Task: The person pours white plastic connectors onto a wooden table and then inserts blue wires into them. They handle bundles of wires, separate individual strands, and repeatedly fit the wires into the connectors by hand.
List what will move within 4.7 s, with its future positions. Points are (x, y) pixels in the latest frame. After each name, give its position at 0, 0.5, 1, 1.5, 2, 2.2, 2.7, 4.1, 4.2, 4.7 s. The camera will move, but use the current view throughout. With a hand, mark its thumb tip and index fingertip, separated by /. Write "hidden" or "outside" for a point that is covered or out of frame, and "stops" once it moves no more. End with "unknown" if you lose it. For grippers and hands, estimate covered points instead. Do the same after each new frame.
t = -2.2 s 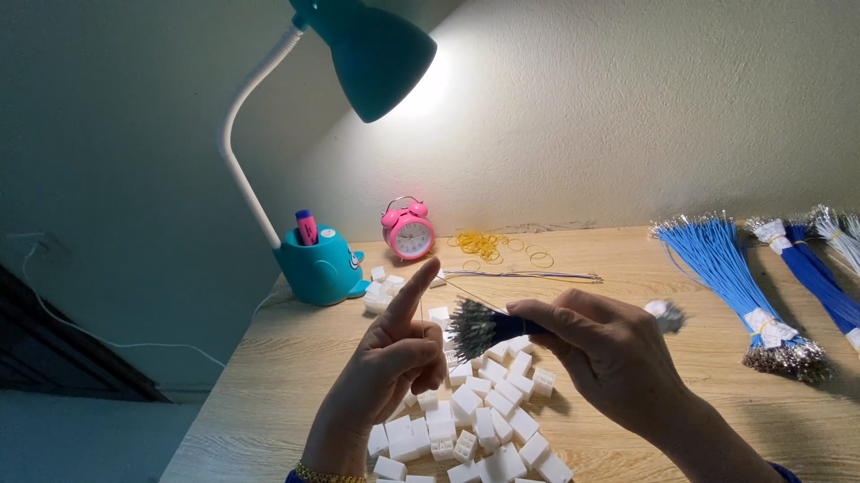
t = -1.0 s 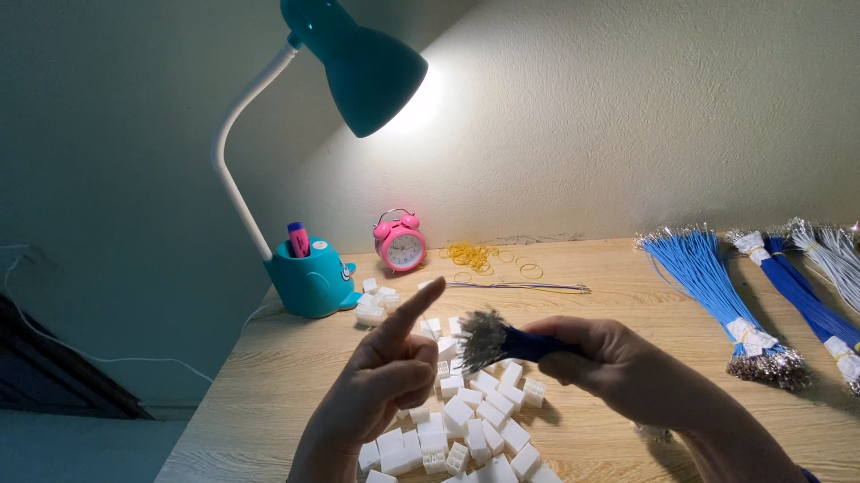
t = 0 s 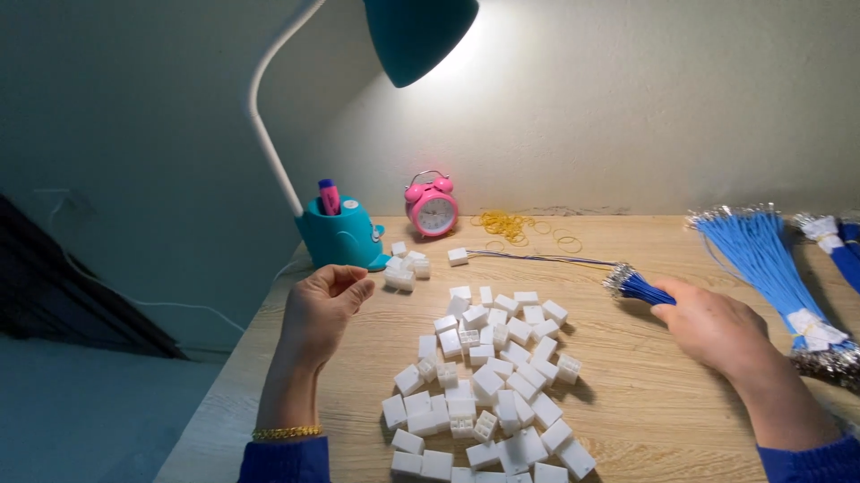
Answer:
dark blue wire bundle: (661, 298) (671, 330) (749, 374) (749, 374) (749, 374) (749, 374) (749, 374) (754, 386) (750, 383) (655, 382)
pile of white connectors: (486, 389) (486, 389) (486, 389) (486, 389) (486, 389) (485, 389) (496, 393) (446, 368) stops
left hand: (373, 281)/(371, 276) (339, 292)/(351, 293) (420, 254)/(416, 259) (492, 194)/(481, 171) (488, 253)/(490, 250) (541, 306)/(530, 281) (540, 337)/(532, 305) (541, 320)/(534, 312) (532, 320)/(527, 310) (525, 321)/(530, 311)
right hand: (660, 307)/(648, 286) (652, 306)/(657, 283) (632, 297)/(633, 283) (667, 284)/(667, 268) (637, 296)/(636, 295) (614, 319)/(612, 318) (505, 425)/(547, 355) (596, 316)/(600, 317) (586, 322)/(583, 324) (547, 323)/(537, 328)

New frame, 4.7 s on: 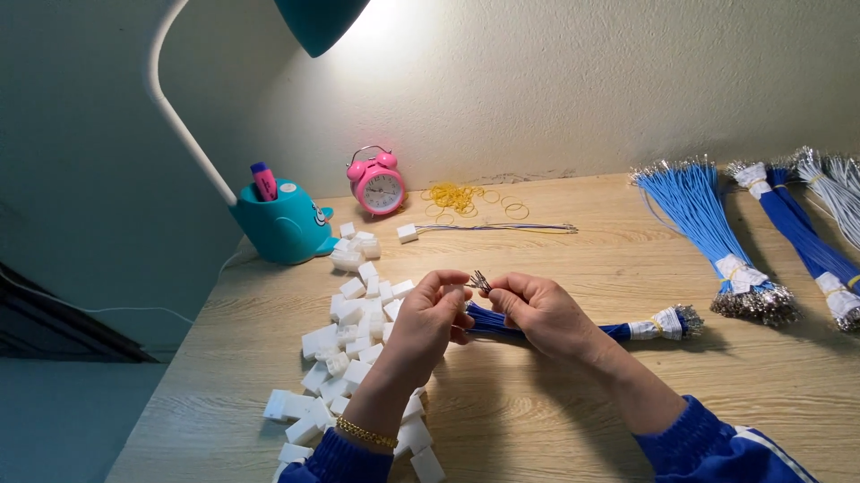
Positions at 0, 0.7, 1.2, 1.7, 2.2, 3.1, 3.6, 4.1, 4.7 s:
white plastic connector: hidden hidden hidden hidden hidden (424, 292) (471, 304) (471, 302) (476, 299)
single blue wire: hidden (501, 288) (499, 285) (492, 303) (507, 288) (500, 297) stops
left hand: (463, 290)/(470, 280) (468, 302)/(469, 305) (495, 360)/(491, 361) (458, 420)/(462, 417) (471, 297)/(471, 289) (444, 299)/(442, 276) (468, 309)/(474, 278) stops
right hand: (485, 290)/(477, 296) (498, 289)/(498, 292) (500, 290)/(496, 291) (493, 311)/(491, 322) (509, 295)/(504, 300) (503, 292)/(496, 299) (510, 300)/(507, 307) (504, 297)/(499, 300) (511, 295)/(505, 306)

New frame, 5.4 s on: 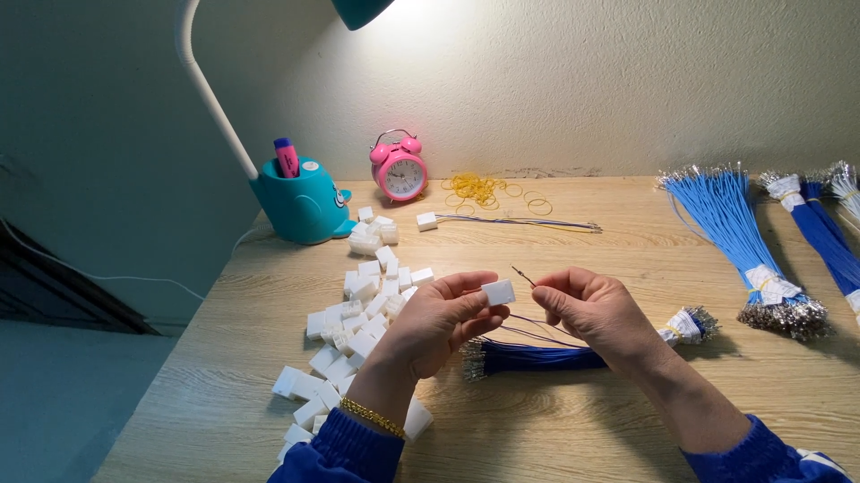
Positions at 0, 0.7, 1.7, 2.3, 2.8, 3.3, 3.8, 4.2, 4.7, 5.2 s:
single blue wire: (533, 284) (529, 292) (527, 298) (523, 300) (524, 301) (525, 295) (523, 298) (524, 292) (526, 290) (519, 299)
right hand: (533, 290)/(533, 286) (536, 298)/(533, 301) (531, 302)/(533, 303) (528, 305)/(530, 305) (529, 304)/(531, 306) (532, 300)/(530, 303) (528, 300)/(531, 311) (529, 294)/(530, 307) (533, 288)/(528, 301) (521, 299)/(519, 297)

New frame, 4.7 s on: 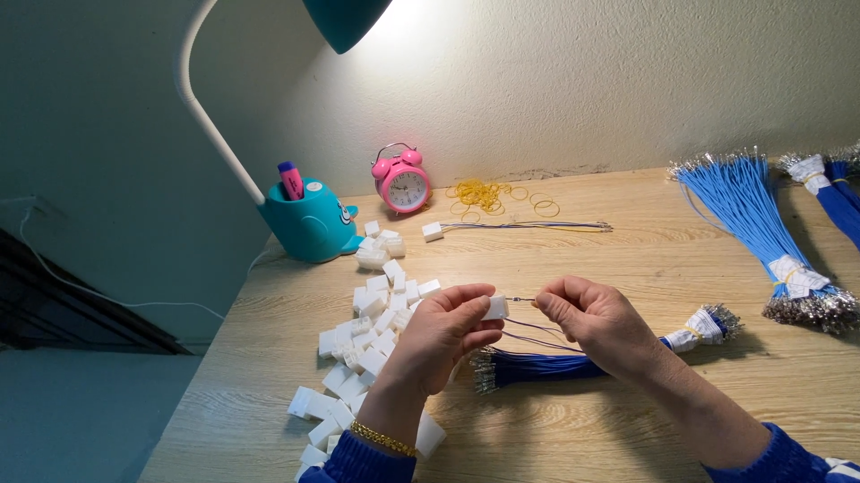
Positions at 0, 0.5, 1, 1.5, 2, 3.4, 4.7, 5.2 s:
white plastic connector: (494, 307) (503, 318) (498, 310) (495, 308) (491, 308) (504, 319) (501, 291) (513, 278)
single blue wire: (532, 299) (525, 309) (531, 306) (532, 308) (530, 311) (526, 313) (521, 291) (532, 278)
left hand: (489, 300)/(494, 290) (503, 302)/(506, 298) (490, 297)/(500, 292) (480, 297)/(492, 291) (479, 297)/(490, 295) (499, 305)/(505, 303) (490, 262)/(485, 257) (443, 231)/(438, 226)
right hand: (539, 297)/(535, 310) (527, 309)/(526, 306) (533, 309)/(530, 316) (537, 316)/(536, 312) (534, 318)/(534, 317) (529, 318)/(530, 318) (519, 291)/(532, 292) (532, 280)/(542, 283)

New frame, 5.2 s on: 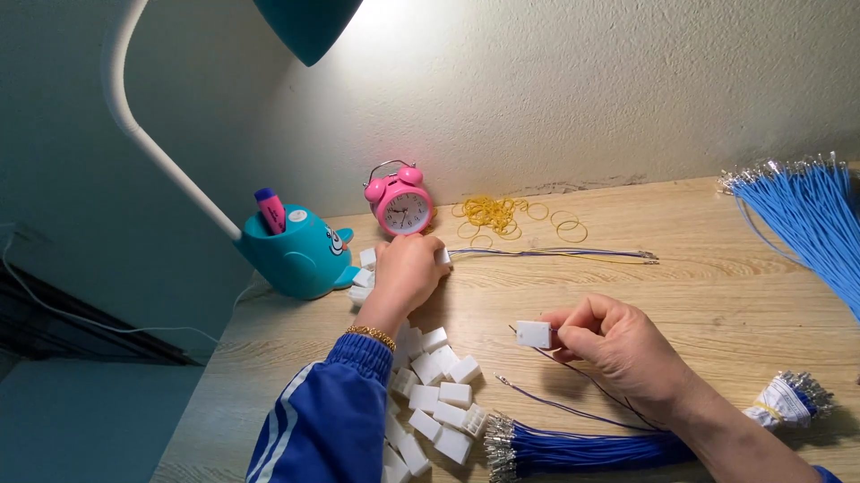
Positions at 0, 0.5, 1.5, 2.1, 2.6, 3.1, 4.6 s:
white plastic connector: (533, 334) (531, 333) (529, 334) (523, 343) (526, 347) (529, 371) (522, 393)
single blue wire: (558, 335) (554, 333) (554, 336) (546, 341) (549, 346) (551, 373) (544, 390)
white connector with attached wires: (443, 256) (498, 299) (486, 293) (530, 245) (476, 250) (472, 261) (472, 261)
left hand: (449, 265)/(443, 258) (498, 321)/(503, 295) (479, 295)/(491, 282) (525, 256)/(526, 239) (471, 258)/(467, 235) (527, 369)/(519, 340) (524, 396)/(530, 370)
right hand: (557, 336)/(570, 343) (556, 336)/(563, 346) (553, 337)/(560, 342) (551, 346)/(552, 346) (551, 350)/(552, 351) (549, 375)/(556, 375) (547, 395)/(546, 392)

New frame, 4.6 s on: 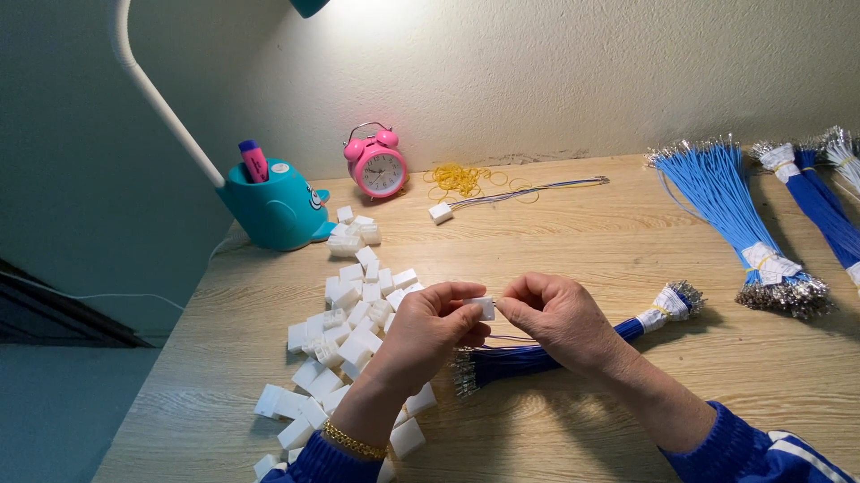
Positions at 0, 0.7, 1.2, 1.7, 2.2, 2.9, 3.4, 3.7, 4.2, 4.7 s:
white plastic connector: (481, 309) (481, 311) (481, 308) (482, 310) (484, 307) (482, 306) (499, 264) (540, 234) (529, 241) (529, 241)
single blue wire: (499, 305) (496, 306) (497, 303) (496, 305) (500, 301) (502, 299) (522, 263) (527, 264) (534, 265) (534, 265)
single blue wire: (510, 306) (510, 306) (510, 306) (510, 306) (510, 306) (510, 306) (510, 306) (510, 306) (473, 293) (476, 299)
left hand: (483, 309)/(488, 292) (480, 311)/(488, 293) (474, 308)/(486, 290) (476, 306)/(489, 291) (476, 303)/(487, 290) (477, 303)/(486, 287) (449, 284)/(454, 257) (443, 305)/(451, 293) (434, 295)/(437, 271) (463, 296)/(461, 274)
right hand: (501, 308)/(501, 306) (501, 309)/(499, 309) (500, 303)/(502, 306) (499, 302)/(501, 304) (501, 298)/(503, 302) (504, 302)/(502, 305) (529, 269)/(524, 266) (521, 278)/(525, 256) (473, 294)/(485, 295) (480, 300)/(482, 304)

